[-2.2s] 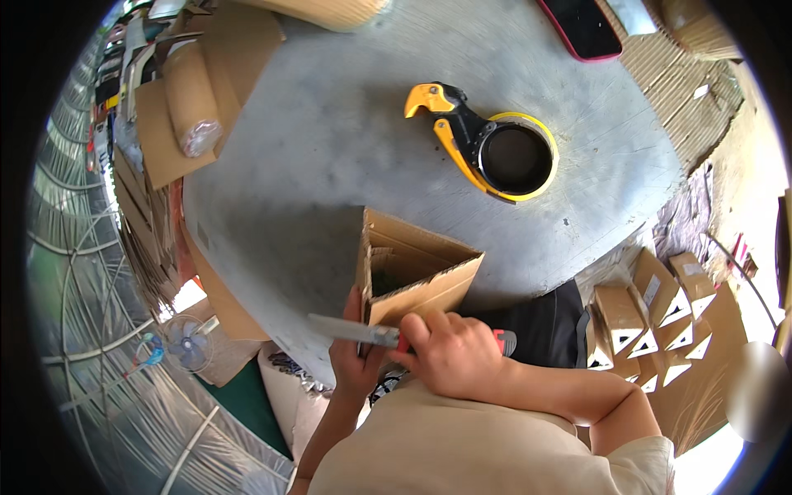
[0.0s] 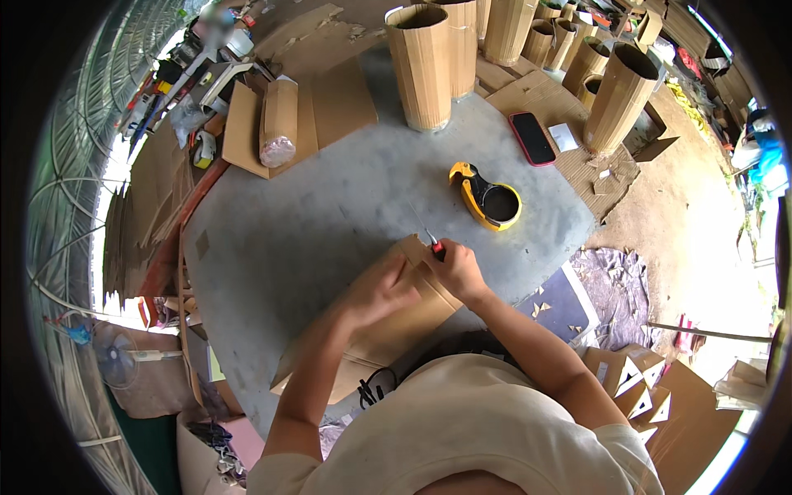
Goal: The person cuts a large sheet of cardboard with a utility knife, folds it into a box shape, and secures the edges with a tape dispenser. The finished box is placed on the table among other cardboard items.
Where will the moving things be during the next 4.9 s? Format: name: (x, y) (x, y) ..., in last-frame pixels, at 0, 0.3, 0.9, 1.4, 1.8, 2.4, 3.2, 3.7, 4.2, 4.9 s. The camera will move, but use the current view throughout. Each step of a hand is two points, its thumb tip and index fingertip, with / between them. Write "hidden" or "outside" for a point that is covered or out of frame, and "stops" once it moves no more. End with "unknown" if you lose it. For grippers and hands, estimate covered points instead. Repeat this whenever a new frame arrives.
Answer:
triangular cardboard box: (371, 322) (359, 322) (371, 317) (376, 315) (337, 317) (378, 317) (386, 310) (395, 306) (384, 311) (295, 330)
red and black utility knife: (437, 247) (436, 290) (444, 294) (473, 293) (448, 272) (421, 279) (408, 292) (564, 225) (528, 174) (528, 174)
left hand: (409, 282)/(400, 257) (410, 287)/(401, 270) (408, 288)/(396, 268) (357, 324)/(332, 296) (274, 337)/(272, 340) (382, 305)/(360, 285) (380, 309)/(360, 285) (383, 307)/(363, 285) (366, 325)/(347, 311) (289, 423)/(265, 375)
right hand: (427, 254)/(440, 256) (429, 298)/(448, 296) (439, 297)/(457, 290) (458, 296)/(459, 291) (423, 290)/(428, 287) (405, 287)/(425, 280) (397, 294)/(415, 286) (555, 224)/(568, 232) (414, 282)/(418, 271) (377, 384)/(369, 278)

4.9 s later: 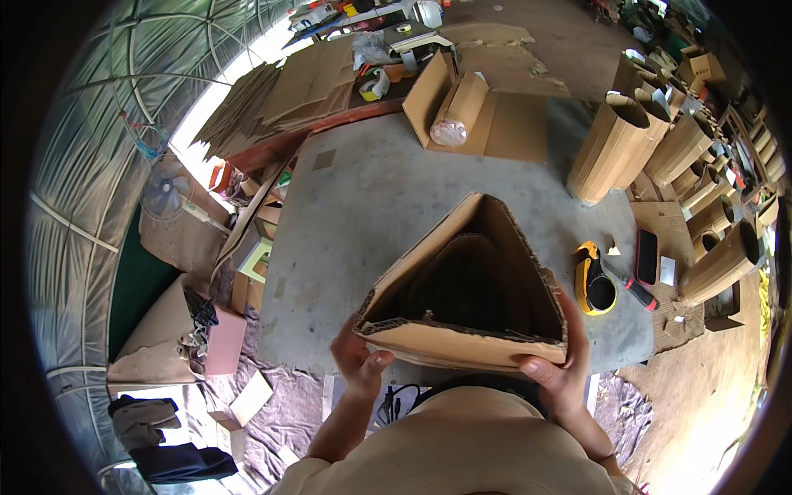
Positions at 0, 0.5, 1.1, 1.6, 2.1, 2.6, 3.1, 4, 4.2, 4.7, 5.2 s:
triangular cardboard box: (464, 287) (423, 295) (425, 326) (423, 330) (408, 337) (398, 343) (392, 344) (414, 350) (415, 342) stops
yellow tape dispenser: (594, 280) (594, 280) (594, 280) (594, 280) (594, 280) (594, 280) (594, 280) (595, 283) (591, 310) (568, 319) (556, 302)
left hand: (385, 357)/(371, 303) (357, 333)/(343, 306) (344, 350)/(381, 308) (363, 361)/(378, 312) (381, 360)/(370, 330) (473, 246)/(452, 199) (422, 227)/(426, 204) (486, 212)/(500, 194) (511, 221)/(523, 209) (514, 164)/(534, 233) (519, 198)/(521, 213)
right hand: (529, 363)/(545, 287) (490, 324)/(495, 286) (495, 333)/(492, 296) (491, 338)/(479, 304) (471, 369)/(451, 334) (472, 346)/(451, 330) (437, 346)/(433, 331) (585, 296)/(594, 288) (602, 320)/(610, 303) (520, 402)/(611, 374) (540, 389)/(588, 338)

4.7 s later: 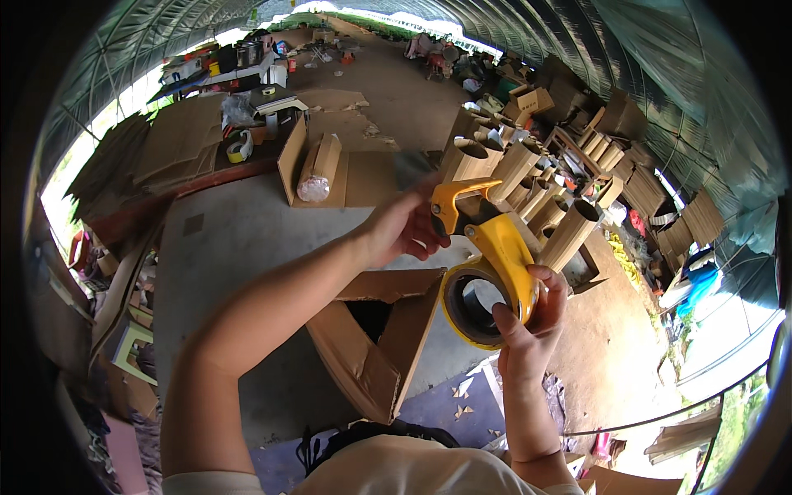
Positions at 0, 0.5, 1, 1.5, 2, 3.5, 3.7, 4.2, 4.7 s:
triangular cardboard box: (377, 334) (377, 334) (377, 334) (366, 337) (370, 347) (375, 340) (334, 331) (333, 362) (333, 362)
yellow tape dispenser: (486, 264) (472, 263) (456, 317) (455, 318) (473, 320) (469, 359) (521, 355) (469, 396) (406, 427)
left hand: (432, 179)/(446, 222) (431, 203)/(429, 215) (379, 224)/(371, 242) (364, 277)/(362, 275) (436, 277)/(412, 283) (411, 245)/(379, 255) (353, 226)/(326, 237) (441, 276)/(431, 305) (385, 345)/(403, 353)
right hand: (493, 311)/(532, 269) (491, 316)/(507, 263) (490, 367)/(486, 303) (485, 346)/(477, 290) (461, 355)/(466, 295) (436, 375)/(421, 365) (509, 359)/(490, 332) (454, 423)/(501, 373) (408, 447)/(444, 420)

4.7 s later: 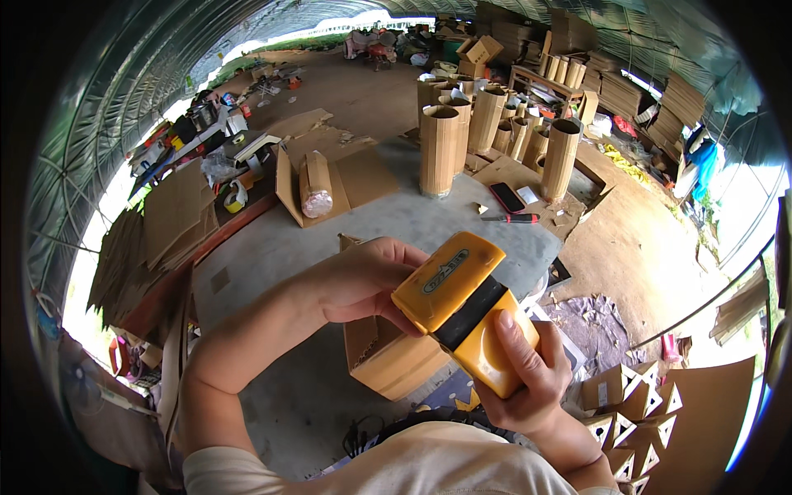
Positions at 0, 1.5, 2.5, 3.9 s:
triangular cardboard box: (390, 340) (390, 340) (444, 326) (404, 312)
yellow tape dispenser: (468, 312) (440, 300) (495, 371) (491, 264)
left hand: (430, 272)/(449, 281) (410, 265)/(404, 270) (472, 275)/(462, 287) (335, 255)/(346, 238)
right hand: (484, 366)/(501, 312) (474, 389)/(474, 317) (464, 423)/(472, 375) (439, 370)/(460, 321)

